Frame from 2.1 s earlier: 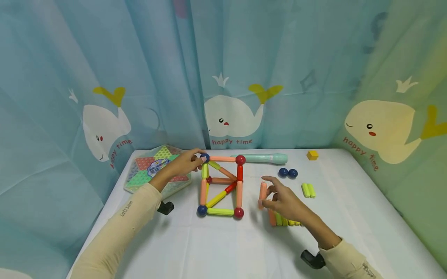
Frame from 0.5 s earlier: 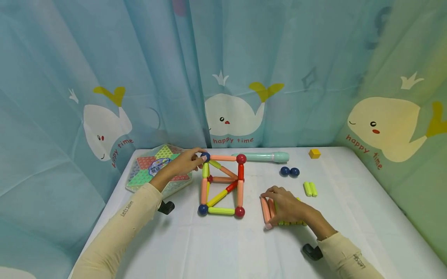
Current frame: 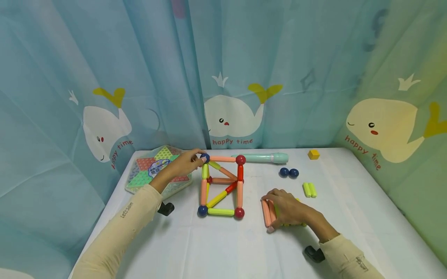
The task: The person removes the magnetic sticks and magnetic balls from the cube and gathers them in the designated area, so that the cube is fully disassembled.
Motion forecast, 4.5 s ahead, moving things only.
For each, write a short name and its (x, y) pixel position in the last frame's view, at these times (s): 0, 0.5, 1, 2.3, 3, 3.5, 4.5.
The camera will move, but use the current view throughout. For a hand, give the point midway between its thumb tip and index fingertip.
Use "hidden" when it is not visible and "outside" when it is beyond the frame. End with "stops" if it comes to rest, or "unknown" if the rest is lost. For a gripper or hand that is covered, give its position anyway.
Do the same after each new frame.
right hand: (273, 214) (272, 213) (253, 160) (244, 160) (245, 161) stops

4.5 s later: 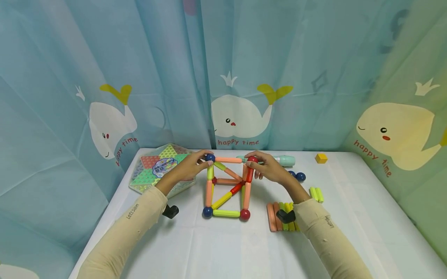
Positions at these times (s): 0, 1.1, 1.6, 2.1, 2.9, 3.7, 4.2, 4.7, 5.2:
red magnetic ball: (252, 161) (253, 162) (252, 162) (254, 161) (254, 161) (266, 159) (317, 175) (329, 184) (324, 175)
short red magnetic stick: (249, 175) (250, 176) (250, 177) (251, 177) (252, 177) (262, 176) (312, 192) (329, 201) (326, 191)
right hand: (254, 162) (255, 164) (255, 163) (257, 162) (256, 163) (269, 160) (319, 176) (333, 185) (327, 178)

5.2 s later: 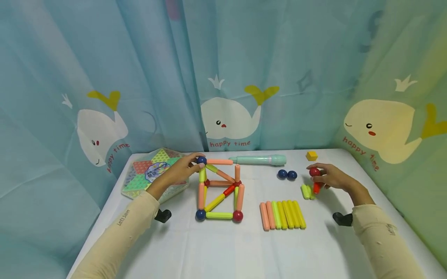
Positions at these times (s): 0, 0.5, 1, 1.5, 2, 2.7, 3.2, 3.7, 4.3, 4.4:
red magnetic ball: (314, 172) (323, 178) (322, 174) (310, 169) (304, 175) stops
short red magnetic stick: (316, 188) (324, 193) (316, 191) stops
right hand: (317, 175) (325, 180) (323, 175) (316, 172) (310, 178) (308, 176) unknown

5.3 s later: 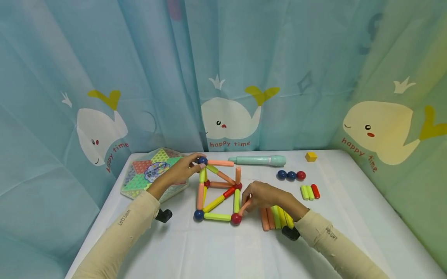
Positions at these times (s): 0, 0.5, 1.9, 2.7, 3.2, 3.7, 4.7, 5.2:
long pink magnetic stick: (245, 206) (246, 211) (316, 217) (307, 214) stops
long pink magnetic stick: (238, 175) (238, 175) (238, 175) (238, 175) (238, 175) (238, 175) (243, 174) (278, 184)
right hand: (252, 211) (249, 217) (315, 207) (312, 203) (313, 197) (257, 179) (247, 181) (281, 193)

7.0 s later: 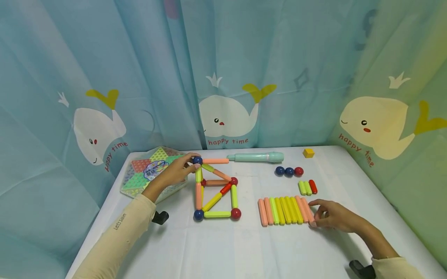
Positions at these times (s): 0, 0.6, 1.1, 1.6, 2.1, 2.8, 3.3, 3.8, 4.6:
long pink magnetic stick: (216, 160) (216, 160) (216, 160) (211, 162) (220, 165) (261, 199) (256, 207) (257, 212) (257, 215)
right hand: (319, 216) (319, 213) (250, 162) (216, 165) (223, 164) (264, 195) (261, 203) (262, 206) (246, 182)

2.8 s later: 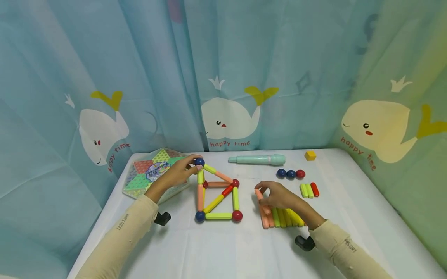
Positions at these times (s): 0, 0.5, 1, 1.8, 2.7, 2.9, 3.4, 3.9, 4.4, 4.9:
long pink magnetic stick: (262, 201) (257, 209) (258, 214) stops
short lime green magnetic stick: (210, 168) (210, 168) (210, 168) (210, 168) (210, 172) (210, 173) (210, 173) (210, 173) (220, 169) (276, 175)
right hand: (266, 196) (262, 205) (263, 208) (247, 183) (218, 174) (216, 176) (215, 176) (215, 176) (226, 173) (280, 175)

